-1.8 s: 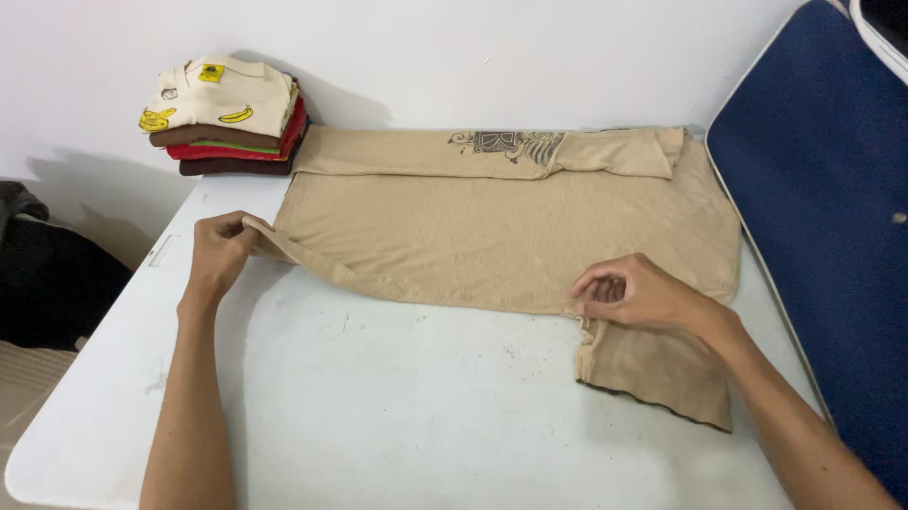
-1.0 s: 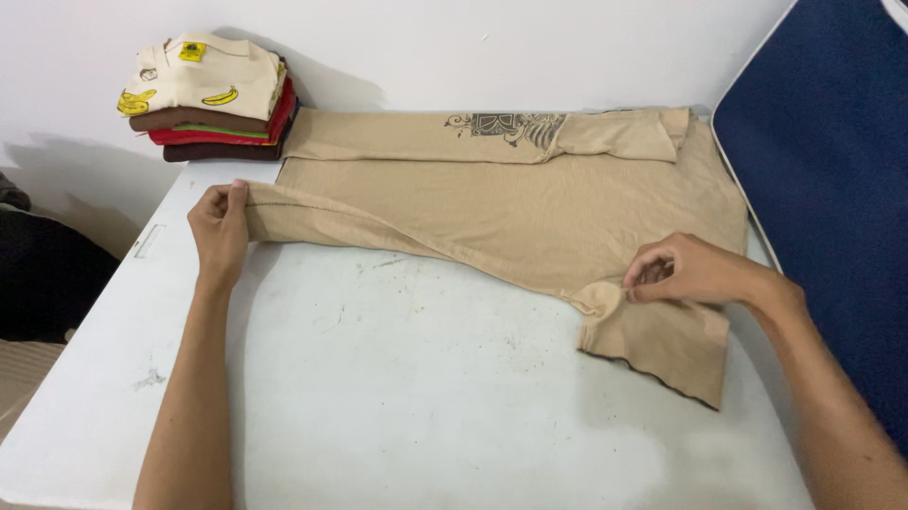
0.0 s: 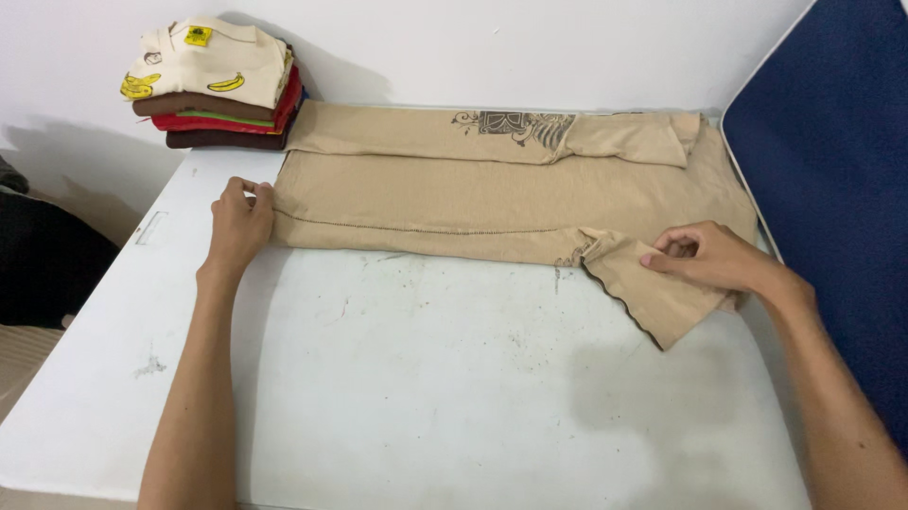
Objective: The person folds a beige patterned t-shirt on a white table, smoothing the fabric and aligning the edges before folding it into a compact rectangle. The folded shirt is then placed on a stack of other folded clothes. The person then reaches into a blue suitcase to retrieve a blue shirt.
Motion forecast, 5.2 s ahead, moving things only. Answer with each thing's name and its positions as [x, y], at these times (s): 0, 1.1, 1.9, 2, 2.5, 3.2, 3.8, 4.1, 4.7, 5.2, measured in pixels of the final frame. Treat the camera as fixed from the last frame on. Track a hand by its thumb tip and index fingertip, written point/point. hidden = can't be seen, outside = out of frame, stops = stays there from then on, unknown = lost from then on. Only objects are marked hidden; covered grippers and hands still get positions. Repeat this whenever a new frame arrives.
beige patterned t-shirt: [514, 193] [511, 206] [512, 204] [513, 205] [511, 198] [514, 193] [515, 215] [514, 215] [510, 212] [505, 209]
left hand: [266, 186]/[260, 197] [269, 195]/[267, 199] [267, 189]/[260, 188] [272, 190]/[261, 187] [248, 168]/[250, 171] [271, 176]/[257, 163] [271, 215]/[263, 214] [258, 187]/[252, 179] [278, 200]/[267, 187] [272, 177]/[257, 174]
right hand: [641, 263]/[659, 268] [666, 240]/[675, 235] [704, 198]/[714, 207] [686, 220]/[714, 223] [741, 181]/[754, 174] [712, 205]/[710, 170] [709, 244]/[699, 216] [738, 187]/[732, 142] [708, 225]/[706, 195] [695, 195]/[709, 146]

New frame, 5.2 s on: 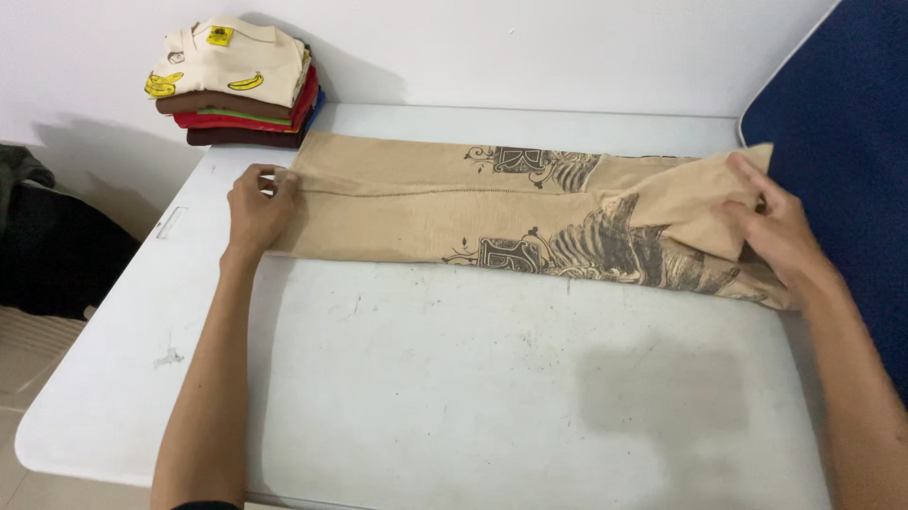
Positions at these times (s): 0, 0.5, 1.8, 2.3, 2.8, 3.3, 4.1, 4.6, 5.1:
beige patterned t-shirt: [522, 213] [525, 213] [526, 210] [516, 217] [487, 230] [464, 217] [453, 223] stops
left hand: [295, 176]/[279, 173] [288, 186]/[291, 179] [387, 209]/[357, 173] [376, 224]/[344, 181] [345, 257]/[309, 216] [329, 240]/[296, 201] [524, 175]/[517, 173] [531, 191]/[517, 178] [531, 190]/[513, 176]
right hand: [715, 202]/[730, 153] [760, 218]/[748, 184] [711, 209]/[716, 190] [580, 254]/[585, 211] [561, 264]/[563, 219] [555, 233]/[554, 192] [664, 190]/[664, 194] [682, 250]/[674, 223] [675, 250]/[676, 223]

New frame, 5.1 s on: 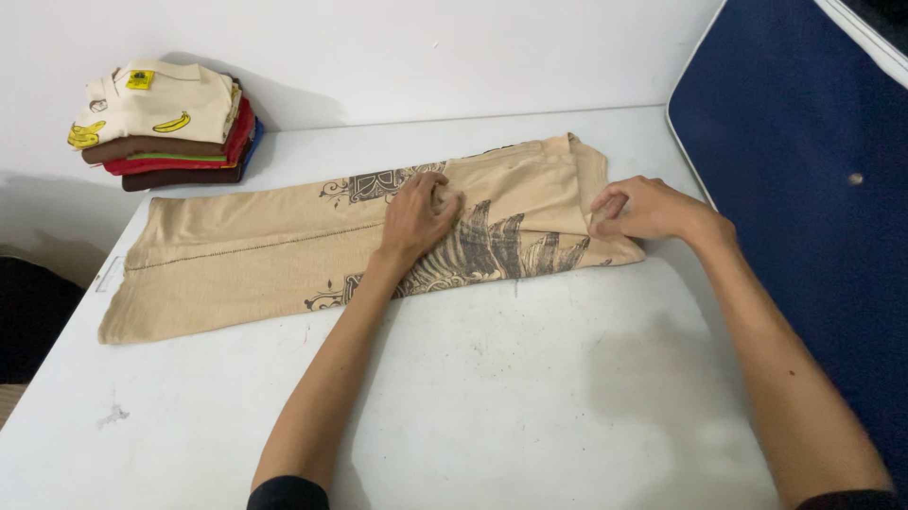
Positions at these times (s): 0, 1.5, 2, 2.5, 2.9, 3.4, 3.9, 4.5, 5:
left hand: [460, 196]/[444, 184] [455, 175]/[449, 155] [455, 177]/[453, 160] [458, 179]/[460, 163] [452, 190]/[462, 168] [450, 193]/[454, 173] [482, 227]/[494, 204] [449, 150]/[442, 142] [428, 228]/[427, 210]
right hand: [599, 239]/[601, 213] [578, 174]/[565, 149] [555, 203]/[542, 202] [549, 158]/[558, 161] [557, 164]/[546, 150] [562, 168]/[550, 150] [554, 285]/[549, 258] [557, 124]/[552, 115] [542, 183]/[551, 173]

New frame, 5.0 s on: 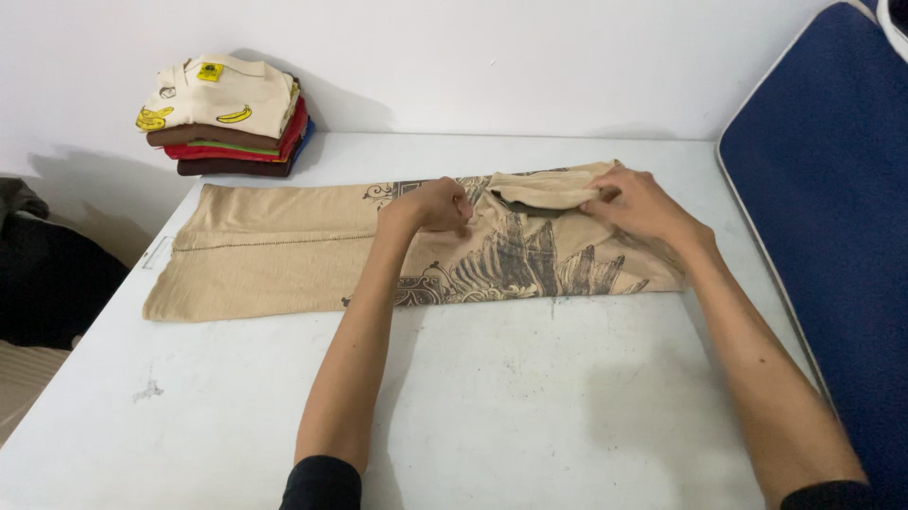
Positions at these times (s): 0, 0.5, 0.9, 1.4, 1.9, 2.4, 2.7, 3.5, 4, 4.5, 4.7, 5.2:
beige patterned t-shirt: [420, 242] [408, 241] [417, 240] [417, 243] [418, 240] [415, 241] [416, 242] [418, 245] [463, 239] stops
left hand: [461, 239]/[461, 221] [514, 205]/[499, 194] [521, 203]/[516, 202] [527, 199]/[521, 170] [541, 199]/[528, 196] [507, 184]/[483, 157] [499, 174]/[489, 151] [474, 229]/[473, 163] [513, 230]/[509, 229] [289, 233]/[278, 228] [265, 223]/[252, 227] [486, 245]/[479, 220]
right hand: [581, 205]/[589, 196] [609, 194]/[611, 186] [598, 212]/[611, 188] [596, 204]/[612, 196] [607, 138]/[607, 135] [592, 183]/[595, 183] [593, 227]/[621, 231] [615, 251]/[623, 234] [676, 260]/[685, 250] [588, 219]/[600, 192] [587, 217]/[598, 191] [580, 220]/[591, 191]

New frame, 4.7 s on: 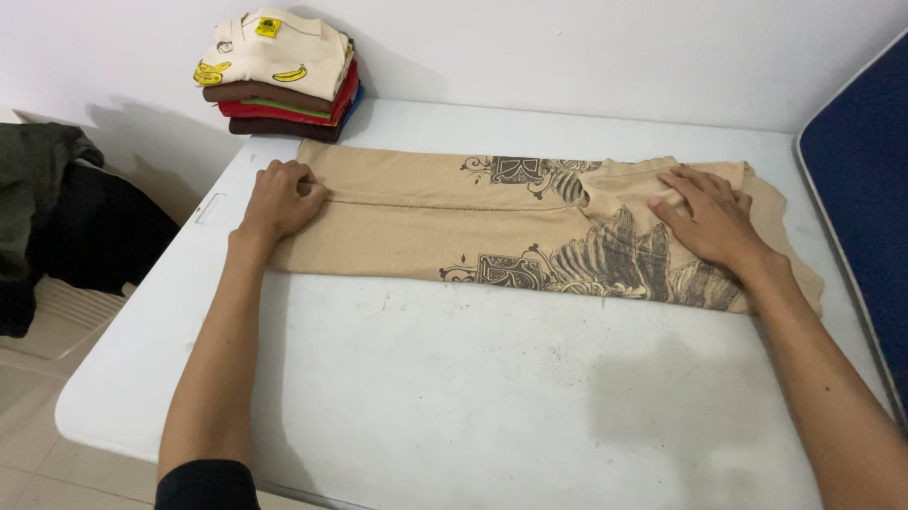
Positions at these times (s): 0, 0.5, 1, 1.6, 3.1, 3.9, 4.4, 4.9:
left hand: [323, 191]/[310, 194] [543, 228]/[536, 202] [556, 254]/[542, 199] [342, 202]/[317, 175] [589, 184]/[567, 211] [570, 207]/[564, 213] [574, 207]/[570, 213] [575, 205]/[603, 202]
right hand: [653, 207]/[666, 180] [645, 208]/[660, 179] [718, 225]/[760, 195] [726, 235]/[765, 208] [701, 195]/[704, 196] [690, 213]/[694, 203] [707, 192]/[702, 185] [704, 187]/[694, 174]

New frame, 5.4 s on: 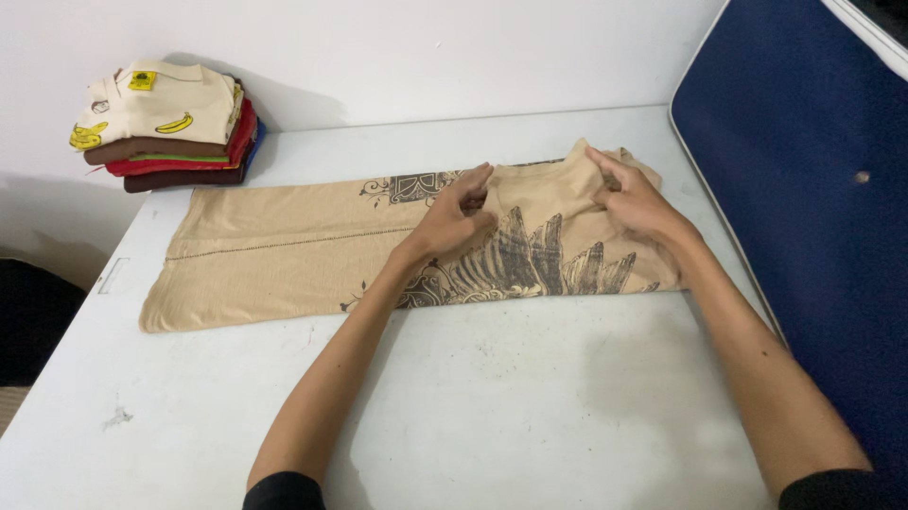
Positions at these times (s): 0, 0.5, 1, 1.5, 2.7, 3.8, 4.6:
left hand: [490, 219]/[491, 156] [502, 202]/[500, 183] [491, 184]/[492, 161] [517, 198]/[513, 185] [522, 210]/[498, 170] [278, 222]/[265, 194] [363, 218]/[342, 189]
right hand: [592, 195]/[589, 142] [594, 193]/[584, 173] [615, 181]/[598, 139] [574, 191]/[569, 176] [620, 156]/[627, 150] [527, 194]/[531, 167] [424, 215]/[430, 183]

